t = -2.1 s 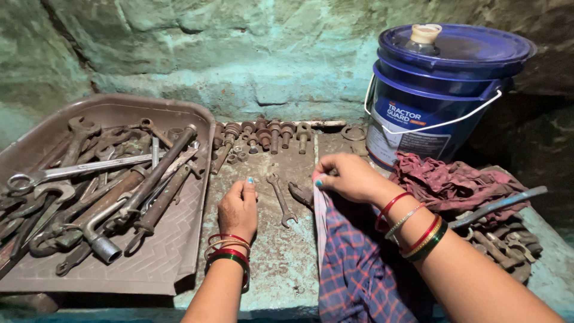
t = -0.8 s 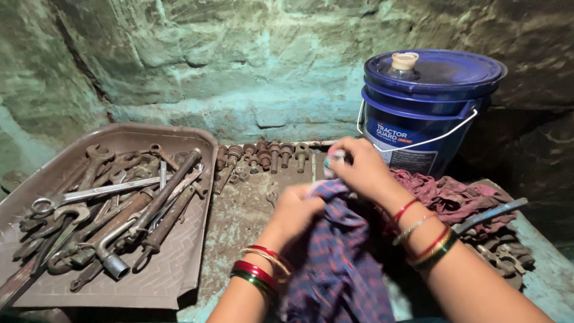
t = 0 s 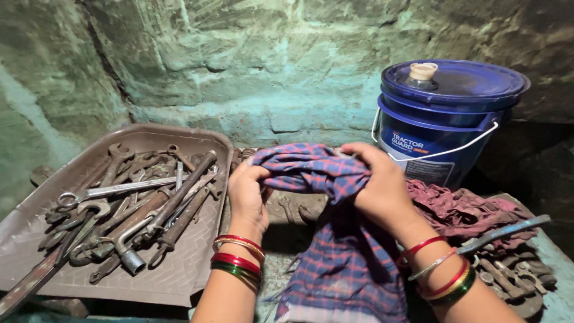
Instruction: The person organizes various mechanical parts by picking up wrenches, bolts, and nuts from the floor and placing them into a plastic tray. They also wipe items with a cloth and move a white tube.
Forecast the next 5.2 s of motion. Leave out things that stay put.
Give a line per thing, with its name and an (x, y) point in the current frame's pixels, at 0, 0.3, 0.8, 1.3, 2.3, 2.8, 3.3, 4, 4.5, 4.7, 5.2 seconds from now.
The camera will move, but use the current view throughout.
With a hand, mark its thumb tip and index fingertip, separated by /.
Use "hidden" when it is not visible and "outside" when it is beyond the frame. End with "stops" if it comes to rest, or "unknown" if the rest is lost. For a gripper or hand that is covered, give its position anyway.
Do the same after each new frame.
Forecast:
blue checked cloth: (336, 211) (341, 220) (286, 169) (306, 164) (293, 191) (276, 203) (245, 175) (165, 164) (138, 181) (144, 173) (153, 179)
brown plastic tool tray: (130, 215) (130, 215) (130, 215) (130, 215) (130, 215) (130, 215) (130, 215) (130, 215) (130, 215) (118, 224) (121, 220)
left hand: (266, 171)/(267, 157) (315, 188)/(290, 133) (267, 145)/(252, 116) (305, 170)/(292, 155) (304, 191)/(272, 151) (284, 212)/(289, 193) (269, 194)/(226, 159) (180, 180)/(151, 155) (134, 188)/(128, 169) (167, 192)/(140, 154) (143, 181)/(139, 163)
right hand: (335, 180)/(345, 150) (331, 166)/(326, 136) (301, 219)/(297, 136) (324, 155)/(306, 154) (298, 210)/(285, 164) (281, 228)/(277, 173) (252, 206)/(261, 149) (176, 207)/(169, 161) (209, 207)/(224, 170) (212, 211)/(234, 178) (225, 215)/(238, 180)

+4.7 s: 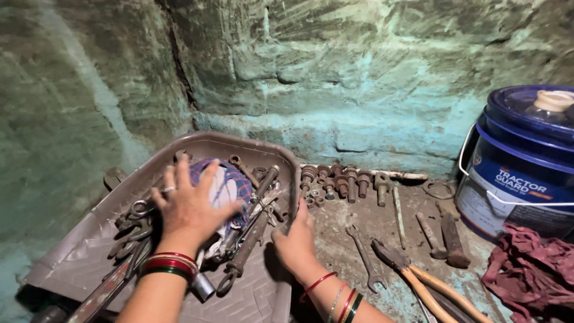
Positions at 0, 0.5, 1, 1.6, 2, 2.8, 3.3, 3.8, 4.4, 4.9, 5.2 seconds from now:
blue checked cloth: (222, 187) (231, 195) stops
brown plastic tool tray: (184, 233) (188, 229) (197, 226) (201, 235) (209, 229) (214, 221) stops
orange-handled pliers: (419, 280) (419, 280) (419, 280) (419, 280) (419, 280) (419, 280) (419, 280) (401, 276) (482, 311) outside outside
left hand: (236, 206)/(214, 162) (213, 190)/(211, 170) (118, 205)/(101, 206) (123, 207)/(109, 205) (138, 209)/(126, 203) (144, 204)/(136, 208) (152, 186)/(139, 178) (324, 223)/(307, 190) (315, 223)/(306, 199) stops
right hand: (277, 231)/(304, 197) (290, 237)/(307, 200) (283, 225)/(286, 220) (298, 230)/(298, 221) (309, 233)/(311, 222) (308, 235)/(309, 222) (305, 232)/(316, 219) (396, 288)/(405, 267) (473, 310)/(472, 261) (477, 307)/(480, 279) (452, 231)/(472, 234)

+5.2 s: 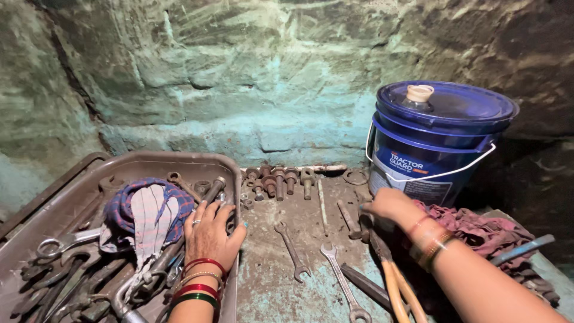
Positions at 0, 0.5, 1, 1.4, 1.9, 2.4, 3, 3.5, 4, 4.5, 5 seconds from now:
thick rusty chisel: (365, 218) (363, 197) (395, 249) (409, 290) stops
long hex-head bolt: (348, 220) (348, 220) (348, 220) (348, 220) (344, 214) (354, 205) (396, 265) (393, 278) stops
left hand: (241, 226)/(230, 208) (239, 227)/(227, 209) (240, 227)/(229, 209) (239, 225)/(228, 208) (237, 228)/(227, 211) (238, 228)/(228, 212) (238, 225)/(230, 210) (241, 223)/(230, 204) (289, 227)/(270, 215) (284, 229)/(262, 224) (282, 228)/(261, 224)
right hand: (362, 209)/(377, 208) (358, 200)/(370, 191) (393, 260)/(404, 249) (351, 221)/(361, 216) (339, 213)/(359, 214) (354, 206)/(367, 210) (384, 265)/(387, 256) (389, 258)/(391, 247) (338, 207)/(343, 210) (309, 204)/(327, 200) (311, 200)/(327, 197)

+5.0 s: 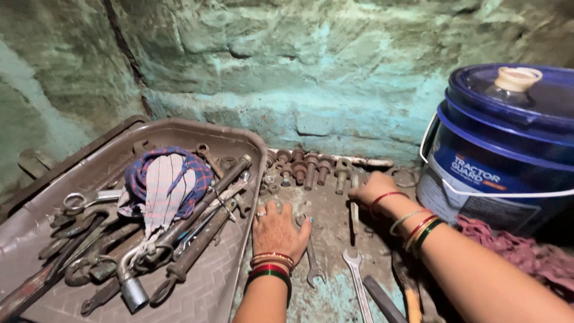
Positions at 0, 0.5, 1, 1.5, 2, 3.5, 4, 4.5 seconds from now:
thin pale metal rod: (354, 205) (407, 250) outside hidden hidden outside stops
small dark open-ended wrench: (310, 253) (310, 253) (310, 253) (310, 251) (338, 263) (429, 245) (420, 285) (398, 300)
silver open-ended wrench: (361, 289) (361, 289) (361, 289) (361, 289) (361, 289) outside (380, 309) (377, 297)
dark steel bar: (384, 301) (384, 301) (384, 301) (384, 301) (384, 301) (389, 309) outside outside
left hand: (309, 221)/(287, 212) (309, 222)/(289, 211) (298, 221)/(289, 211) (288, 223)/(286, 213) (286, 223)/(284, 213) (369, 299)/(367, 264) (379, 267)/(383, 262) outside/(382, 322)
right hand: (350, 193)/(370, 193) (386, 219)/(407, 221) (445, 278)/(465, 274) (310, 237)/(332, 233) (323, 240)/(344, 234) (437, 219)/(429, 229) (421, 258)/(422, 251) (398, 294)/(396, 269)

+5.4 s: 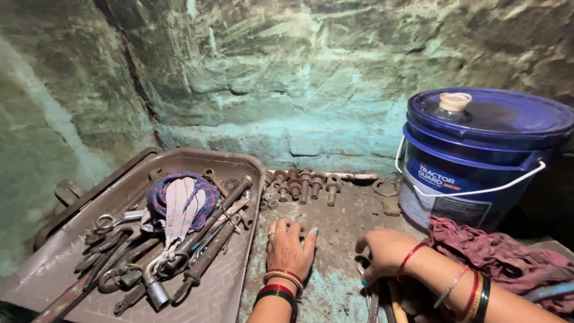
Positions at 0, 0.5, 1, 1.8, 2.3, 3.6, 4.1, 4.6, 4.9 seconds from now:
greenish eye bolt: (333, 189) (333, 189) (326, 187) (338, 290) (349, 288) hidden (356, 307) stops
large rusty bolt with nut: (305, 187) (305, 187) (305, 187) (305, 187) (305, 187) (320, 189) (317, 228) (321, 285) (326, 290)
left hand: (315, 232)/(302, 231) (309, 233)/(287, 217) (305, 231)/(285, 222) (297, 229)/(286, 222) stops
right hand: (370, 283)/(362, 251) (336, 199)/(341, 197) (321, 193)/(329, 190) (329, 280)/(342, 266) (340, 283)/(346, 271) (314, 192)/(329, 177) (311, 226)/(318, 206) (316, 297)/(322, 275) (320, 303)/(324, 273)

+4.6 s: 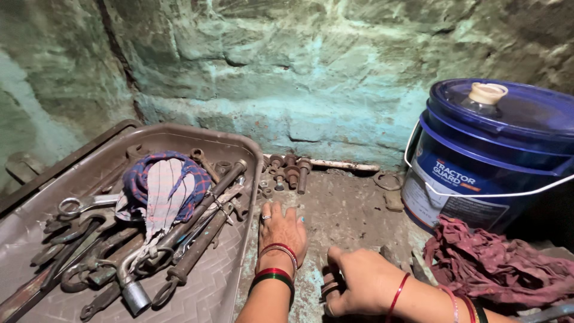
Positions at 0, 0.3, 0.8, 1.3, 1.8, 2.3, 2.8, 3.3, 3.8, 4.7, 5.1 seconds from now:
large rusty bolt with nut: (332, 285) (335, 290) (335, 296) (338, 300) (338, 300) (338, 300) (338, 300) (338, 300) (338, 300) outside outside
rusty bolt with flanged nut: (291, 172) (291, 172) (291, 172) (291, 172) (288, 175) (314, 214) (344, 246) (354, 246) (342, 249) (407, 294) (402, 286)
left hand: (301, 220)/(292, 213) (303, 221)/(293, 215) (303, 221)/(293, 211) (299, 219)/(290, 212) (299, 220)/(289, 213) (300, 220)/(291, 212) (325, 229)/(310, 214) (358, 275)/(369, 223) (341, 275)/(353, 219) outside/(413, 247) (399, 316)/(382, 223)
right hand: (331, 302)/(337, 275) (333, 308)/(337, 272) (332, 308)/(330, 285) (294, 184)/(294, 161) (290, 192)/(289, 173) (314, 221)/(318, 206) (355, 263)/(350, 231) (392, 249)/(390, 244) (388, 244)/(384, 238) (390, 247)/(386, 237) (385, 247)/(383, 221)

